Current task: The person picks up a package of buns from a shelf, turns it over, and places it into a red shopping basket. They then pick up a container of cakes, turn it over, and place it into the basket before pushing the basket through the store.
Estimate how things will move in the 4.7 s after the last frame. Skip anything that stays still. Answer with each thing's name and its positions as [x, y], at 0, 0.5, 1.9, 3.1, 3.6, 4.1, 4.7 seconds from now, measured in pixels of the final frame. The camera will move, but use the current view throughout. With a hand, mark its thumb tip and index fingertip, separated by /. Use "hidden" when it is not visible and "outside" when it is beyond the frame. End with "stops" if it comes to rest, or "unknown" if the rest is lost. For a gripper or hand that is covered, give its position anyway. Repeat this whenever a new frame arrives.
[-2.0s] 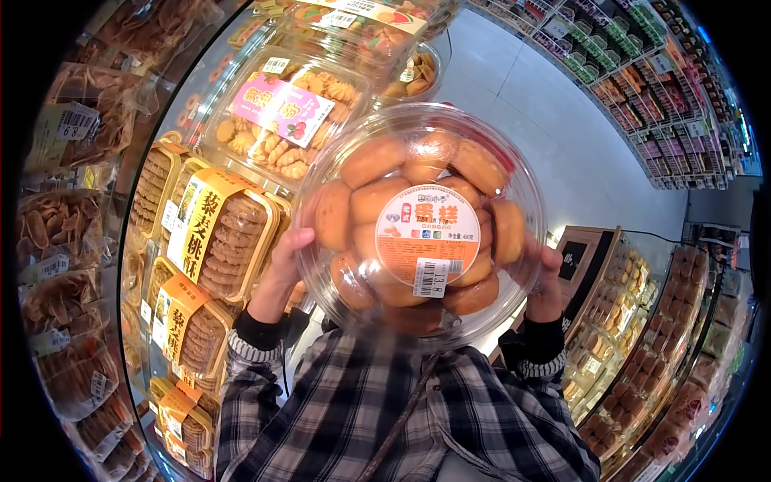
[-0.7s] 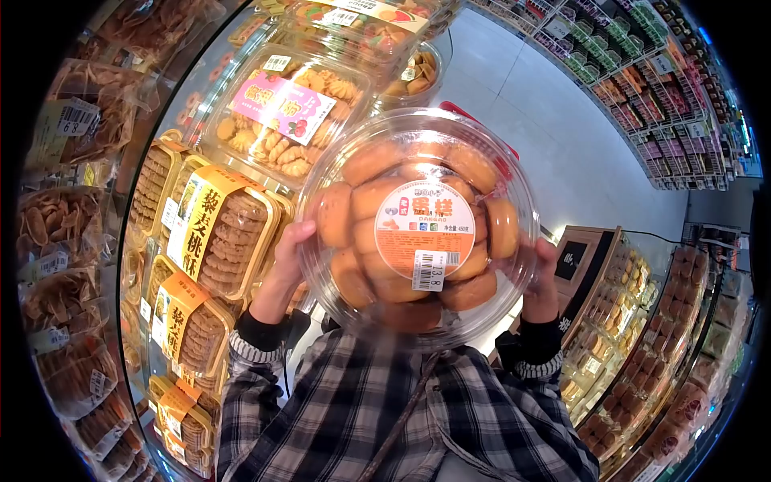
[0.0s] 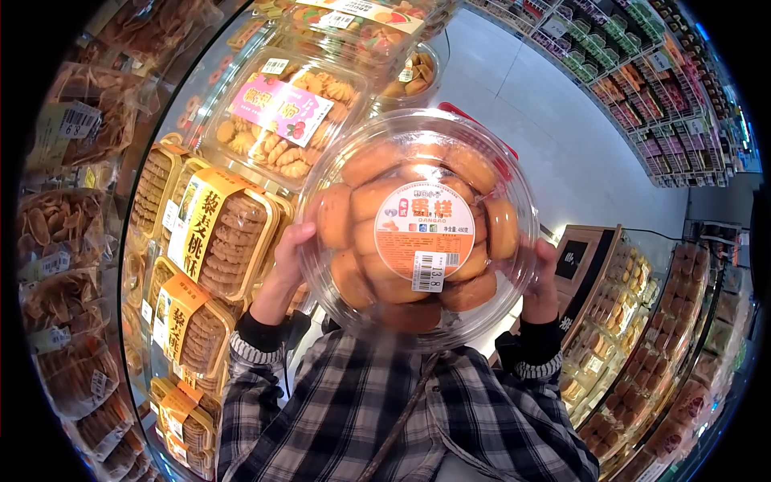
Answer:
round clear container of small cakes: [418, 225] [415, 201] [411, 197] [362, 146] stops
red wheeled shopping basket: [482, 134] [482, 134] [482, 134] [482, 134] [482, 134] [449, 153] [449, 161]
left hand: [306, 224]/[341, 190] [311, 218]/[335, 191] [361, 228]/[358, 211] [324, 179]/[325, 166] [321, 188]/[321, 181] [416, 229]/[417, 196] [423, 239]/[421, 233]
right hand: [543, 239]/[491, 217] [551, 230]/[496, 198] [467, 200]/[465, 175] [441, 204]/[426, 204] [441, 203]/[427, 203] [439, 249]/[444, 228] [442, 249]/[445, 245]

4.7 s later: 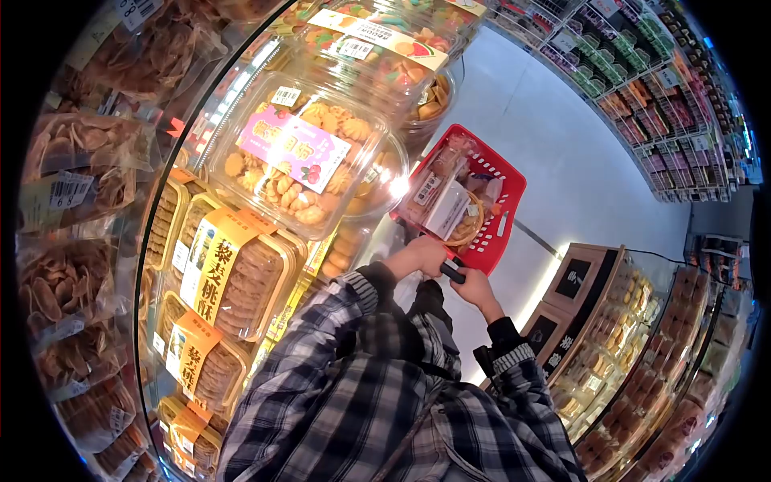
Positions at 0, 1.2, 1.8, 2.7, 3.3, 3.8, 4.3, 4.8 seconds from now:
red wheeled shopping basket: [463, 199] [482, 208] [493, 217] [508, 254] [515, 288] [514, 325] [515, 357] [521, 367]
left hand: [434, 272]/[432, 266] [471, 286]/[465, 279] [483, 298]/[478, 290] [488, 328]/[484, 320] [477, 355]/[480, 345] [469, 384]/[468, 377] [473, 415]/[473, 407] [480, 424]/[480, 416]
right hand: [451, 283]/[455, 277] [489, 291]/[493, 285] [499, 301]/[503, 295] [503, 333]/[507, 328] [482, 357]/[489, 353] [479, 394]/[484, 390] [483, 421]/[488, 418] [490, 432]/[496, 429]

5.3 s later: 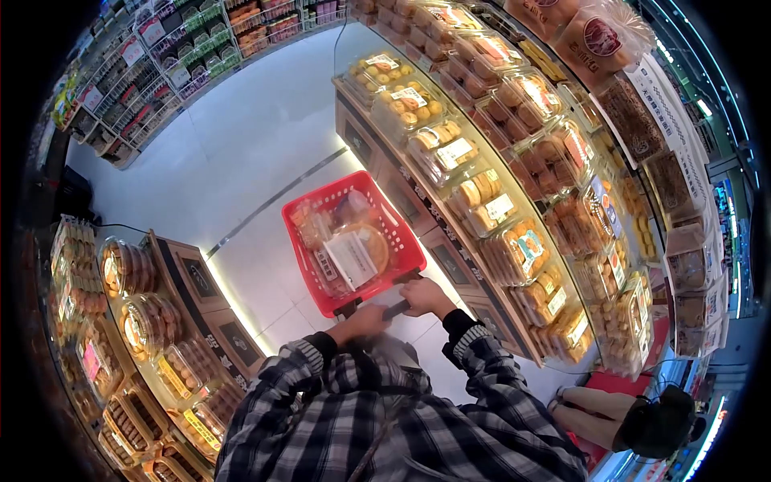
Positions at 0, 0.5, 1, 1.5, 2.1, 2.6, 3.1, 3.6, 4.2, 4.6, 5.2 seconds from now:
red wheeled shopping basket: [353, 242] [361, 223] [370, 196] [360, 182] [353, 193] stops
white paper bread bag: [351, 259] [351, 259] [351, 259] [351, 259] [371, 251] [377, 260] [343, 278] [330, 277] [351, 262] [354, 250] [369, 232]
orange round tub of pastries with purple label: [372, 247] [372, 247] [372, 247] [372, 247] [372, 247] [387, 236] [378, 235] [407, 182] [379, 230] [379, 229] [381, 215]
left hand: [389, 322]/[386, 316] [408, 296]/[403, 293] [414, 261]/[404, 260] [356, 232]/[348, 232] [357, 222]/[346, 226] [356, 224]/[353, 234] [330, 215]/[330, 219] [319, 222]/[318, 227] [340, 226]/[342, 233] [346, 222]/[347, 229] [364, 218]/[361, 225]
right hand: [405, 310]/[409, 298] [419, 284]/[423, 270] [429, 255]/[428, 240] [427, 243]/[426, 229] [388, 186]/[391, 184] [388, 202]/[392, 200] [378, 197]/[378, 194] [403, 160]/[406, 157] [380, 195]/[378, 192] [389, 195]/[390, 192] [385, 197]/[384, 197]

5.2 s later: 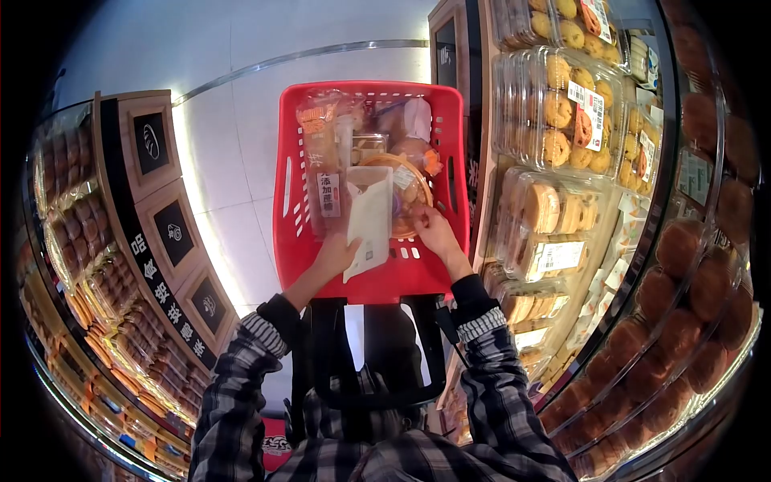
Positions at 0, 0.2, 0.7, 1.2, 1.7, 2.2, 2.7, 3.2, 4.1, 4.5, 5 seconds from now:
white paper bread bag: [367, 221] [366, 218] [364, 219] [354, 217] [354, 217] [354, 217] [354, 217] [348, 219] [347, 220] [338, 223] [326, 287]
clear bread bag with orange top: [325, 130] [325, 130] [325, 130] [325, 130] [319, 133] [317, 140] [362, 189] [405, 216] [392, 209] [392, 208] [399, 217]
left hand: [361, 238]/[354, 236] [354, 240]/[345, 241] [345, 240]/[335, 241] [324, 178]/[302, 161] [336, 151]/[293, 130] [320, 150]/[298, 135] [381, 211]/[353, 177] [334, 240]/[302, 204] [342, 253]/[340, 234] [331, 241]/[326, 228] [324, 248]/[317, 224]
right hand: [416, 218]/[417, 211] [415, 221]/[416, 213] [412, 217]/[412, 211] [410, 218]/[412, 211] [417, 218]/[416, 209] [410, 216]/[407, 207] [378, 243]/[404, 175] [403, 231]/[421, 208] [406, 221]/[417, 202] [404, 220]/[416, 203] [406, 257]/[409, 242]

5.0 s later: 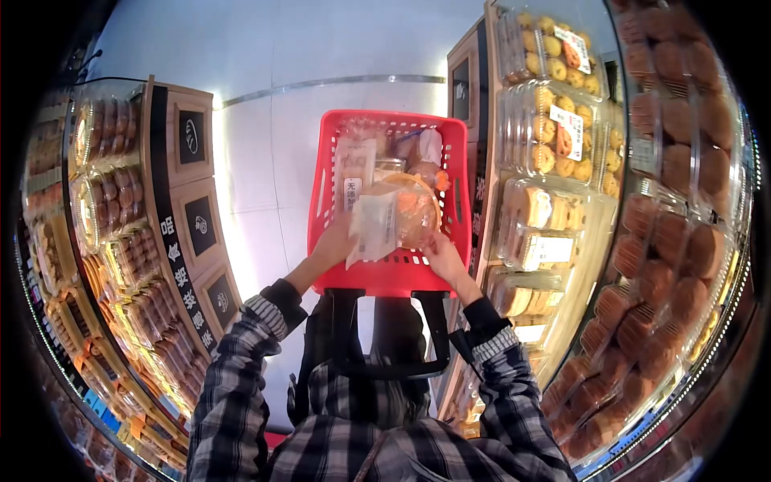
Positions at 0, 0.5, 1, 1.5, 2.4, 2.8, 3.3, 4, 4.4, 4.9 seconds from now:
red wheeled shopping basket: [390, 202] [396, 209] [398, 194] [403, 146] [397, 47] [398, 1] outside outside outside outside
white paper bread bag: [372, 224] [412, 352] hidden hidden hidden hidden hidden hidden hidden hidden
left hand: [355, 234]/[351, 213] [378, 257]/[378, 231] [395, 317]/[392, 297] [367, 307]/[355, 277] [354, 125]/[347, 116] [351, 37]/[344, 32] outside outside unknown
right hand: [422, 245]/[425, 233] [443, 381]/[433, 367] [413, 358]/[413, 344] [401, 295]/[403, 277] [400, 143]/[407, 134] [390, 50]/[399, 50] outside outside outside outside

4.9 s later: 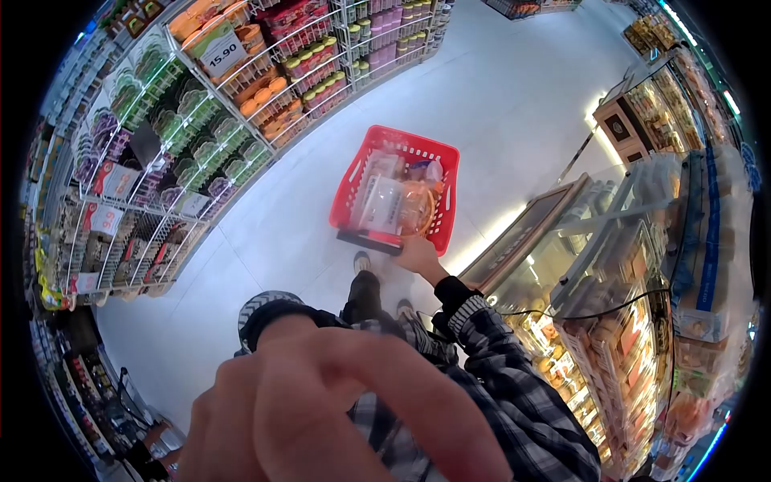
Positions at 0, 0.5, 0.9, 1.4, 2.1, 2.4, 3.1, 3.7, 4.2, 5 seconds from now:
red wheeled shopping basket: [399, 190] [411, 130] [448, 95] [487, 66] [520, 37] [539, 32] [567, 27] [582, 24] [596, 26] [609, 27]
right hand: [393, 257]/[402, 250] [409, 189]/[416, 185] [440, 141]/[448, 142] [473, 98]/[479, 102] [510, 57]/[511, 56] [533, 49]/[533, 53] [564, 36]/[566, 40] [581, 32]/[583, 36] [594, 33]/[595, 36] [610, 33]/[610, 35]

